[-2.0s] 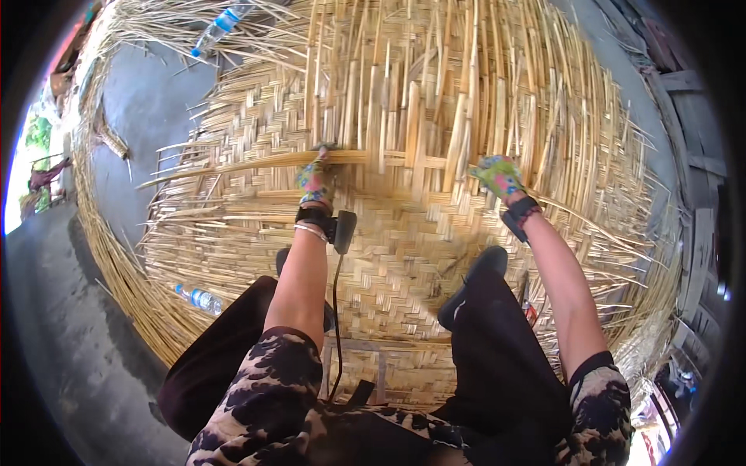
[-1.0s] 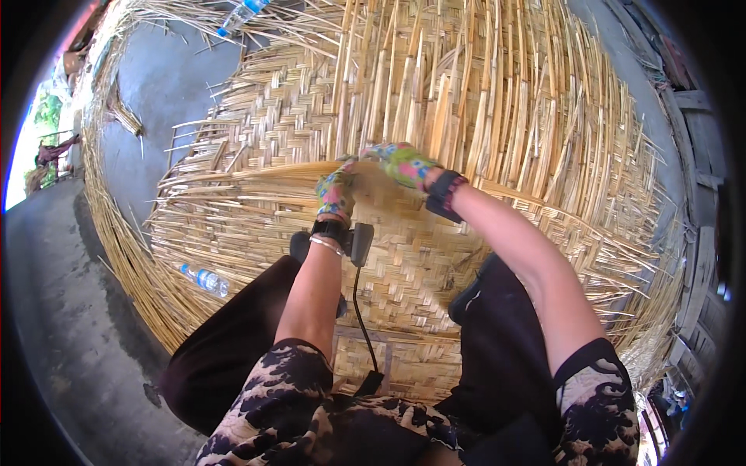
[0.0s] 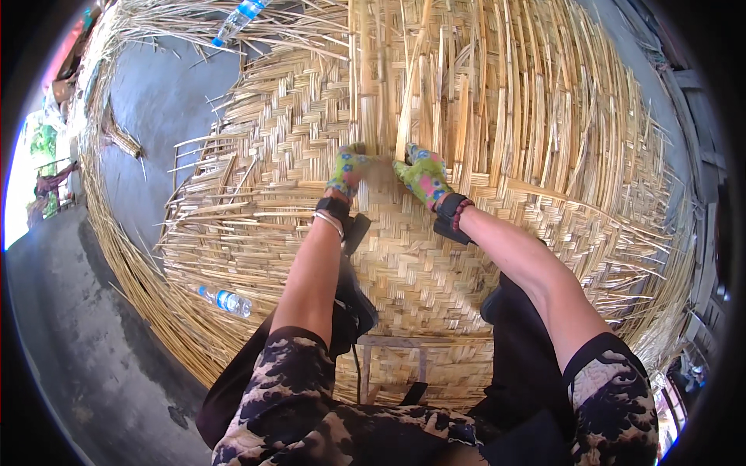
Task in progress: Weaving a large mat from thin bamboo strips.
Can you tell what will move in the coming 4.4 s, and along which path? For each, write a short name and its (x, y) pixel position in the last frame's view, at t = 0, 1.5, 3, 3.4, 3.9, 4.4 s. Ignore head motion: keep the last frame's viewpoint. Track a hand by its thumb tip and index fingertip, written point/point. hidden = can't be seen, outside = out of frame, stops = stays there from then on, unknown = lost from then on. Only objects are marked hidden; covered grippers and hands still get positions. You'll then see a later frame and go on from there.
long flat bamboo strip: hidden (438, 171) (517, 182) (548, 187) (561, 188) (560, 188)
left hand: (375, 156)/(375, 152) (401, 170)/(401, 162) (485, 180)/(488, 163) (539, 188)/(531, 185) (556, 189)/(553, 184) (559, 189)/(553, 186)
right hand: (395, 165)/(407, 152) (464, 175)/(461, 157) (555, 188)/(558, 184) (562, 192)/(560, 185) (564, 193)/(562, 184) (561, 197)/(561, 191)

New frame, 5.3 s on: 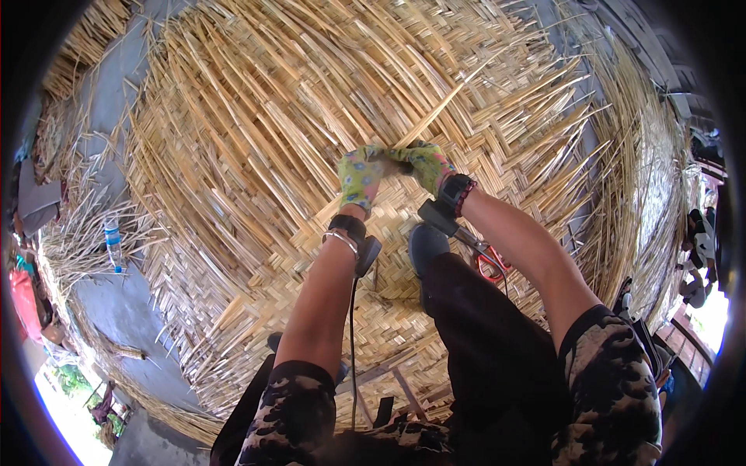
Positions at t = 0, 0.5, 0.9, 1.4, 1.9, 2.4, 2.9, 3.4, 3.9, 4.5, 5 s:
long flat bamboo strip: (394, 149) (391, 148) (391, 147) (404, 148) (409, 143) (386, 179) hidden hidden hidden hidden hidden
pale flexible bamboo strip: hidden hidden hidden hidden hidden (432, 31) (225, 156) (228, 151) (243, 145) (251, 148) hidden
thin flexible bamboo strip: hidden hidden hidden hidden hidden hidden hidden hidden (313, 84) (377, 58) (431, 70)
left hand: (375, 162)/(378, 153) (375, 163)/(380, 151) (368, 161)/(374, 151) (385, 162)/(380, 158) (383, 165)/(380, 166) (345, 205)/(346, 201) (315, 188)/(308, 192) (306, 178)/(312, 176) (300, 183)/(307, 175) (316, 188)/(319, 180) (357, 185)/(307, 170)
right hand: (404, 151)/(397, 148) (403, 156)/(395, 153) (394, 156)/(391, 151) (429, 122)/(427, 120) (455, 106)/(448, 102) (425, 54)/(415, 48) (362, 138)/(353, 131) (364, 166)/(367, 155) (364, 133)/(351, 131) (383, 145)/(380, 131) (397, 157)/(400, 153)

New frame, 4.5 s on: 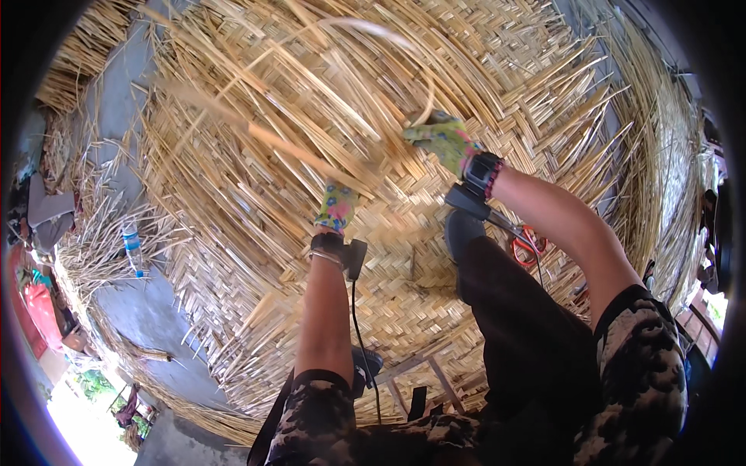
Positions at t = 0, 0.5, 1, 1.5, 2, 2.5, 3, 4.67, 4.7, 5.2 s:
thin flexible bamboo strip: (402, 42) (458, 53) (366, 48) hidden hidden hidden hidden hidden hidden hidden
bunch of bamboo strips: hidden hidden hidden hidden (351, 74) (348, 79) (355, 59) (353, 63) (354, 62) (430, 39)
left hand: (345, 177)/(348, 169) (389, 173)/(336, 159) (446, 143)/(437, 146) (415, 121)/(402, 123) (403, 113)/(404, 119) (403, 109)/(387, 109) (398, 115)/(395, 110) (392, 132)/(399, 124) (394, 133)/(400, 125) (391, 157)/(394, 152)
right hand: (414, 130)/(410, 116) (429, 142)/(431, 138) (441, 95)/(436, 73) (480, 77)/(476, 69) (487, 77)/(483, 75) (480, 71)/(479, 68) (496, 77)/(487, 67) (448, 62)/(440, 64) (448, 60)/(442, 62) (459, 74)/(447, 67)

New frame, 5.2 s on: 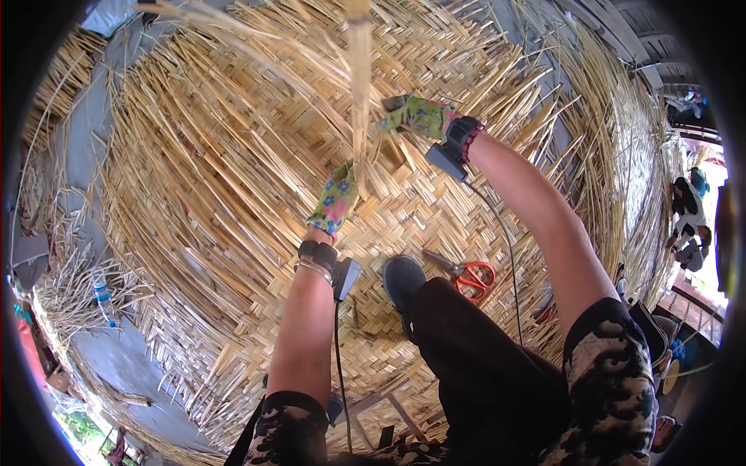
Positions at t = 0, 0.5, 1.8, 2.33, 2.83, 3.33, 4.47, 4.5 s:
bunch of bamboo strips: (360, 82) (301, 95) (297, 116) (296, 125) (298, 130) (301, 119) hidden hidden
pointed flat bamboo strip: hidden hidden (429, 47) (461, 54) (461, 54) hidden hidden hidden
left hand: (327, 209)/(330, 203) (331, 185)/(336, 179) (336, 166)/(337, 161) (328, 205)/(331, 199) (345, 177)/(344, 165) (359, 192)/(342, 186) (394, 152)/(389, 141) (395, 153)/(390, 143)
right hand: (384, 120)/(374, 112) (505, 84)/(505, 69) (419, 96)/(414, 92) (456, 98)/(447, 101) (432, 107)/(421, 95) (424, 92)/(417, 87) (380, 128)/(373, 115) (381, 128)/(374, 115)

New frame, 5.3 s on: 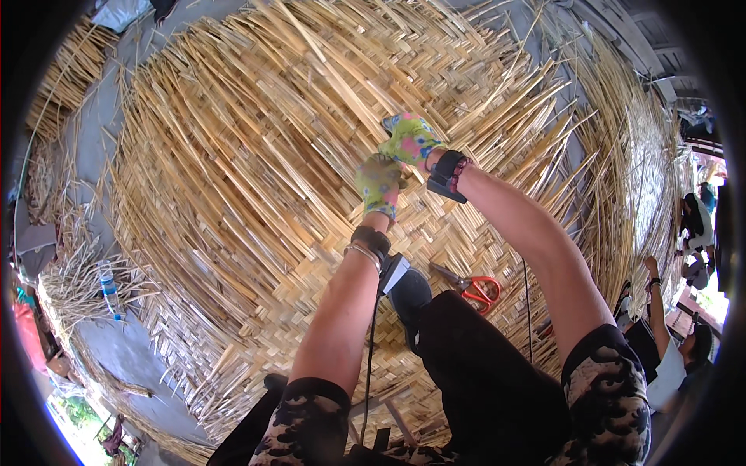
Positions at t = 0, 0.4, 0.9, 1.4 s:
long tan bamboo strip: (332, 76) (355, 84) (361, 105) (361, 105)
left hand: (403, 164)/(398, 159) (384, 170)/(383, 163) (403, 163)/(390, 157) (418, 207)/(391, 184)
right hand: (378, 150)/(389, 129) (401, 147)/(394, 124) (404, 144)/(399, 130) (424, 177)/(416, 148)

